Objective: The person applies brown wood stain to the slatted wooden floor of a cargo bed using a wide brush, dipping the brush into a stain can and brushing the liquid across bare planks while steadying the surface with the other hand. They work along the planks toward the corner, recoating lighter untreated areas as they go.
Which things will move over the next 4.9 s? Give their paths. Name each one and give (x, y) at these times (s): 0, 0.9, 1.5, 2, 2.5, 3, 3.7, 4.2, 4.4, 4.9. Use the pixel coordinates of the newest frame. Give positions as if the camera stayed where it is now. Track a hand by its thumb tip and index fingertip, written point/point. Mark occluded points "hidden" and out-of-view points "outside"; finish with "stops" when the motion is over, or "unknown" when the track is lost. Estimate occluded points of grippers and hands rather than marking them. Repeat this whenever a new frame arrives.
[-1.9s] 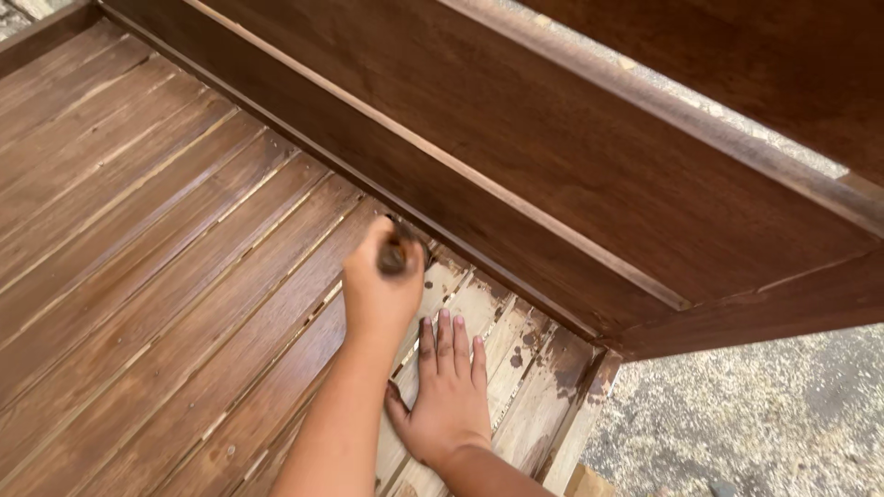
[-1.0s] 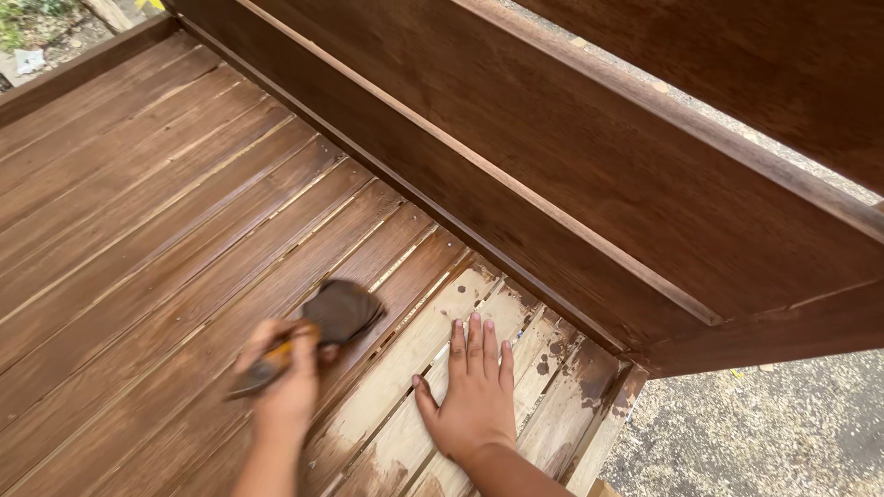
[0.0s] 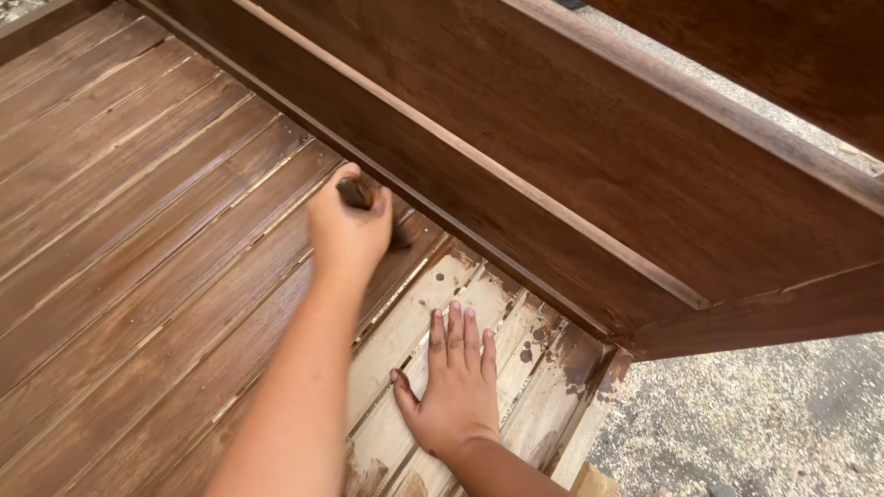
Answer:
wide cloth-wrapped brush with orange handle: (367, 204) outside (395, 253) (280, 365) (218, 428) (191, 441) (174, 469) outside (245, 395) (397, 233)
left hand: (385, 194)/(371, 196) outside (408, 251)/(391, 233) (291, 359)/(282, 361) (216, 426)/(209, 433) (198, 431)/(189, 438) (206, 448)/(199, 454) outside (250, 387)/(250, 389) (403, 217)/(386, 212)
right hand: (394, 372)/(445, 309) (402, 351)/(445, 293) (405, 363)/(450, 302) (410, 341)/(452, 286) (408, 350)/(444, 297) (408, 353)/(446, 299) (406, 360)/(445, 304) (409, 363)/(445, 308) (397, 368)/(432, 312) (403, 382)/(441, 320)

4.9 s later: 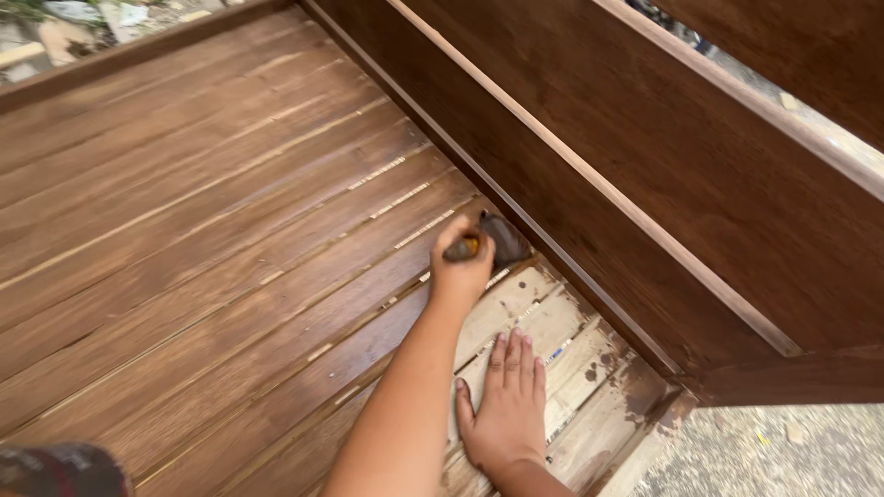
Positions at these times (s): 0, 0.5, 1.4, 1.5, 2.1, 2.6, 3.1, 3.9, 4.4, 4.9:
wide cloth-wrapped brush with orange handle: (481, 244) (200, 464) (73, 373) (86, 375) outside outside (294, 394) (470, 292) (410, 336) (316, 424)
left hand: (490, 231)/(474, 224) (229, 445)/(219, 446) (72, 413)/(69, 395) (92, 416)/(90, 398) outside outside (267, 386)/(286, 375) (487, 288)/(478, 284) (427, 335)/(417, 331) (316, 442)/(323, 419)
right hand: (461, 381)/(506, 333) (459, 349)/(499, 308) (122, 417)/(140, 451) (125, 409)/(144, 447) (173, 379)/(197, 404) (281, 376)/(277, 393) (521, 377)/(533, 346) (533, 421)/(547, 372) (542, 407)/(556, 368) (524, 408)/(565, 382)

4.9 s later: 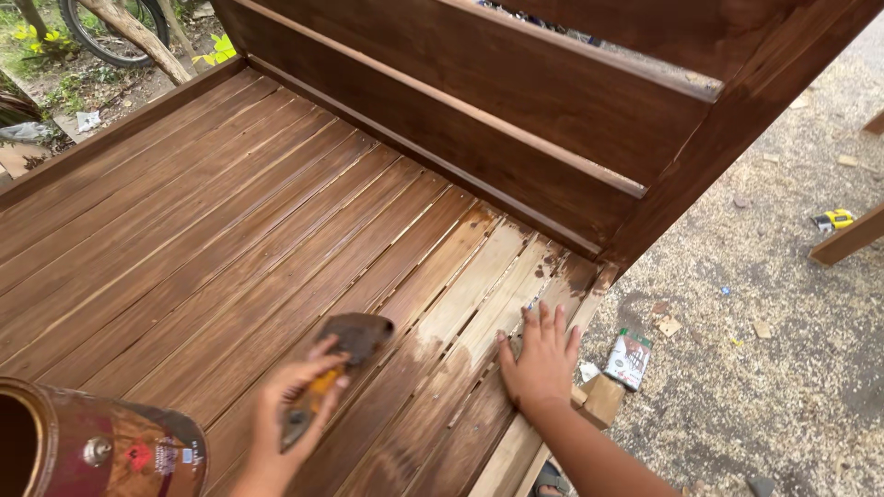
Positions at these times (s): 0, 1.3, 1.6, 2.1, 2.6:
wide cloth-wrapped brush with orange handle: (331, 369) (332, 380) (320, 396) (481, 230) (333, 391)
left hand: (335, 385)/(336, 363) (340, 387)/(341, 378) (329, 394)/(331, 387) (493, 231)/(490, 225) (338, 394)/(340, 390)
right hand: (500, 333)/(529, 306) (499, 345)/(530, 320) (497, 349)/(529, 324) (495, 360)/(526, 333) (489, 352)/(519, 319)

